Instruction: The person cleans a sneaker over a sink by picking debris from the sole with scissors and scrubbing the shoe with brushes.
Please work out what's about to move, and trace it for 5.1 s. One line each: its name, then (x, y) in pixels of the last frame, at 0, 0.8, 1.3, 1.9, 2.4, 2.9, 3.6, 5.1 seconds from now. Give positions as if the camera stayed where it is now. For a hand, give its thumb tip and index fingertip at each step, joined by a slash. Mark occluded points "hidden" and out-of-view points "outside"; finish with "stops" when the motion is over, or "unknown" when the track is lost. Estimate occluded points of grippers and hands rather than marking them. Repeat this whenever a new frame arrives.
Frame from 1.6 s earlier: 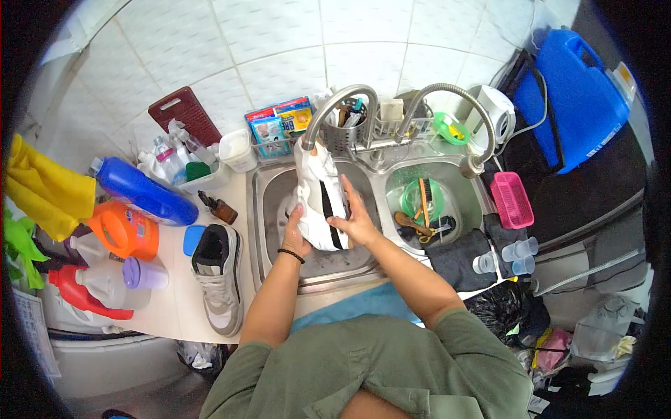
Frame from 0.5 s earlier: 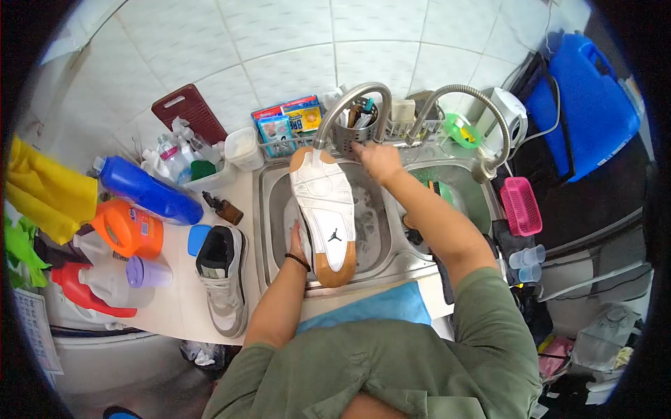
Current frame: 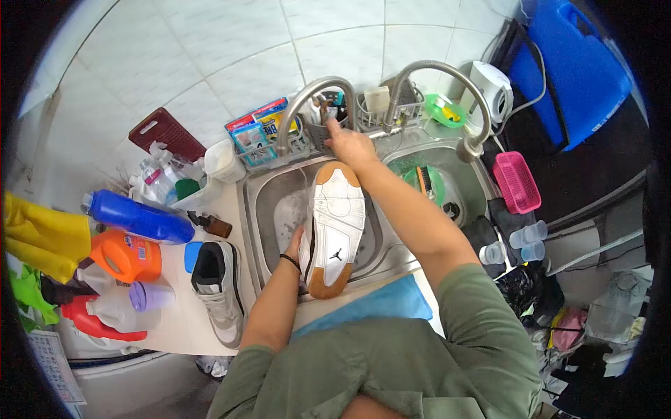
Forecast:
white sneaker with white and tan sole: (333, 227) (377, 231) (333, 207) (297, 226) (389, 236) (387, 248) (381, 254) (379, 258)
wooden brush with white bristles: (410, 213) (410, 213) (410, 213) (410, 213) (410, 213) (410, 213) (435, 202) (410, 227)
left hand: (301, 222)/(320, 221) (391, 264)/(383, 203) (331, 242)/(319, 172) (304, 266)/(271, 196) (387, 268)/(392, 209) (388, 277)/(403, 220) (393, 287)/(399, 231) (391, 288)/(395, 236)
right hand: (329, 142)/(333, 133) (392, 191)/(388, 201) (394, 193)/(393, 192) (327, 236)/(327, 230) (418, 205)/(420, 202) (428, 195)/(430, 186) (440, 196)/(444, 207) (411, 217)/(425, 217)

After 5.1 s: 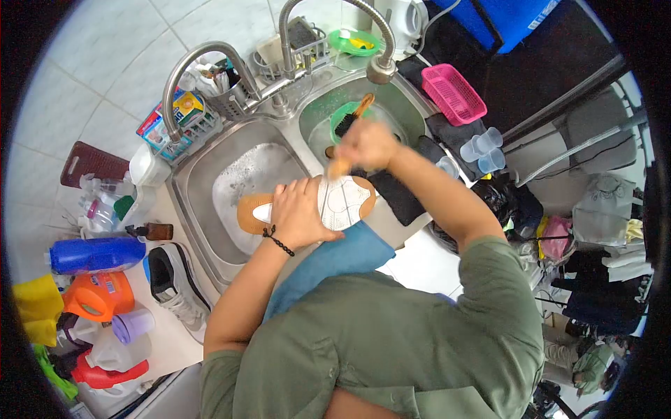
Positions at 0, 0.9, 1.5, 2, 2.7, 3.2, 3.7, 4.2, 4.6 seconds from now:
wooden brush with white bristles: (340, 166) (324, 138) stops
yellow-handled scissors: (369, 163) (369, 163) (380, 145) (349, 178) (346, 182) (366, 167) (353, 177) (349, 184) (369, 165)
right hand: (334, 155)/(353, 151) (375, 153)/(377, 149) (385, 120)/(391, 121) (359, 179)/(363, 177) (357, 182)/(357, 180) (360, 187)/(358, 185) (354, 185)/(353, 180) (360, 184)/(360, 181) (361, 185)/(361, 182)

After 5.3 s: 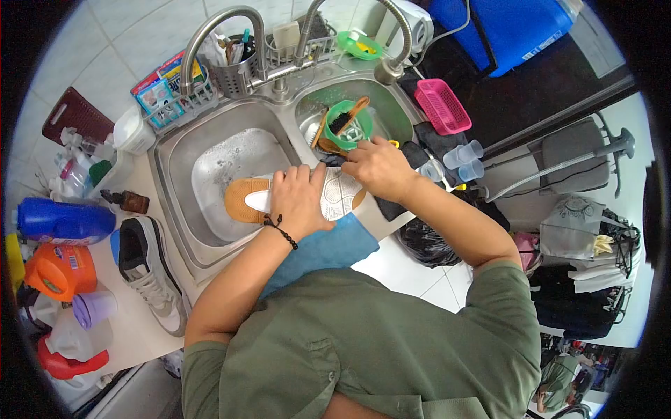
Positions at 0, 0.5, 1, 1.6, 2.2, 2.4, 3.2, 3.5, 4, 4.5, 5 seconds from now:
white sneaker with white and tan sole: (299, 197) (299, 197) (305, 183) (327, 187) (325, 185) (330, 180) (314, 187) stops
yellow-handled scissors: (371, 155) (374, 155) (369, 183) (357, 183) (344, 183) (355, 190) (361, 198) (369, 200) (348, 215) (348, 214) (339, 209)
left hand: (329, 220)/(322, 166) (328, 221)/(322, 167) (338, 195)/(323, 150) (343, 201)/(344, 151) (339, 200)/(342, 146) (336, 197)/(345, 147) (342, 203)/(351, 152) (343, 191)/(348, 149) (338, 182)/(338, 155) stops
right hand: (356, 176)/(354, 174) (357, 174)/(355, 170) (362, 154)/(358, 156) (350, 166)/(354, 148) (345, 185)/(347, 158) (362, 192)/(358, 174) (361, 177)/(356, 180) (375, 180)/(367, 186) (349, 192)/(344, 201) (351, 191)/(347, 200) (349, 186)/(341, 196)

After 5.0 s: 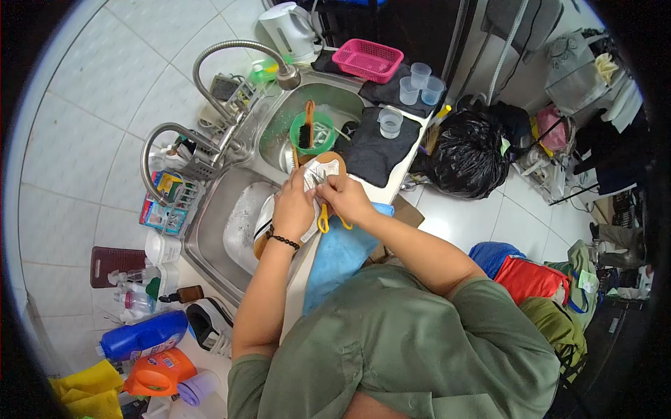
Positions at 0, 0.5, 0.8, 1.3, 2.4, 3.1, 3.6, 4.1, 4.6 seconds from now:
yellow-handled scissors: (327, 207) (335, 208) (332, 208) (336, 206) (344, 195) (331, 163) (340, 143) (315, 131) (326, 126)
left hand: (312, 192)/(301, 169) (311, 192)/(300, 169) (310, 190)/(299, 167) (310, 191)/(300, 168) (311, 193)/(300, 169) (312, 190)/(302, 167) (311, 187)/(301, 165) (312, 187)/(301, 168) (322, 214)/(293, 162)
right hand: (321, 185)/(324, 196) (321, 189)/(326, 198) (321, 187)/(327, 196) (322, 188)/(326, 197) (328, 183)/(334, 180) (340, 178)/(322, 166) (330, 173)/(329, 166) (326, 165)/(321, 161) (330, 144)/(331, 139)

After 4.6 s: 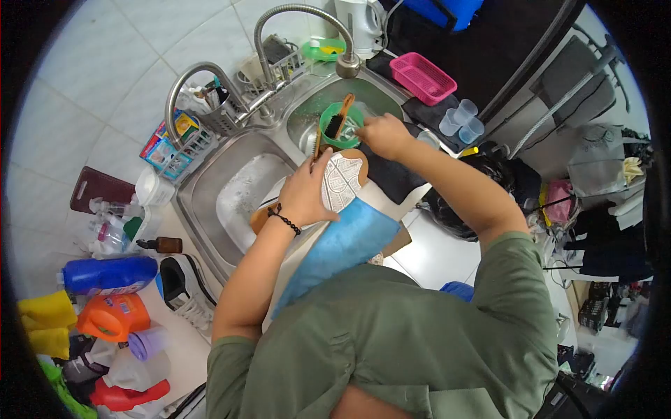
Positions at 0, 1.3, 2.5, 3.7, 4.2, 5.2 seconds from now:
white sneaker with white and tan sole: (318, 192) (226, 197) (307, 172) (299, 170) (302, 177) (302, 177)
wooden brush with white bristles: (313, 145) (313, 145) (313, 145) (294, 110) (323, 137) (323, 135)
wooden brush with black bristles: (340, 117) (340, 117) (332, 126) (356, 106) stops
yellow-handled scissors: (364, 126) hidden hidden (327, 133) hidden hidden
left hand: (335, 210)/(326, 150) (245, 193)/(196, 176) (329, 175)/(294, 146) (306, 203)/(252, 158) (291, 217)/(266, 180) (287, 216)/(271, 181)
right hand: (362, 144)/(365, 140) (175, 182)/(181, 189) (338, 124)/(334, 120) (294, 105)/(304, 111) (319, 141)/(335, 148) (322, 130)/(332, 134)

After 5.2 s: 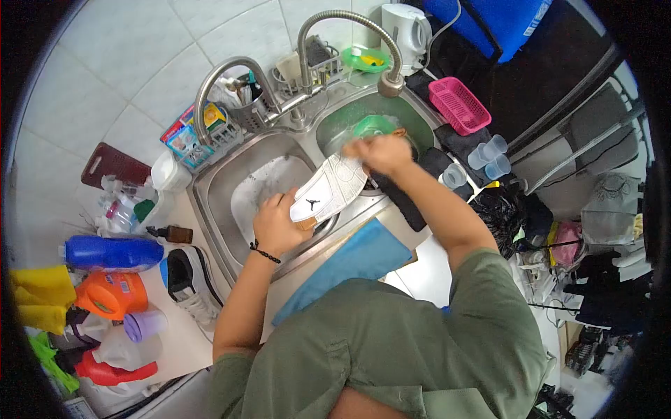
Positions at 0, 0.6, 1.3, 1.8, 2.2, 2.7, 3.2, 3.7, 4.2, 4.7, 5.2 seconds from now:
white sneaker with white and tan sole: (327, 191) (320, 194) (320, 195) (320, 193) (319, 194) (319, 196) (316, 196) (314, 196) (318, 196) (317, 197) (323, 195)
wooden brush with white bristles: (354, 151) (343, 158) (336, 163) (333, 171) (328, 181) (340, 174) (337, 171) (346, 190) (327, 162) (352, 173) (343, 197)
left hand: (307, 228)/(295, 190) (294, 231)/(288, 192) (291, 227)/(289, 188) (288, 223)/(289, 185) (290, 223)/(288, 181) (296, 231)/(287, 194) (284, 231)/(284, 189) (283, 231)/(285, 187) (283, 229)/(287, 189) (287, 231)/(285, 190) (297, 232)/(292, 191)
right hand: (353, 145)/(362, 149) (335, 155)/(347, 157) (331, 155)/(348, 152) (329, 164)/(338, 158) (328, 177)/(349, 170) (347, 163)/(360, 169) (337, 160)/(355, 160) (343, 173)/(357, 167) (331, 149)/(346, 150) (353, 160)/(367, 161) (350, 183)/(360, 186)

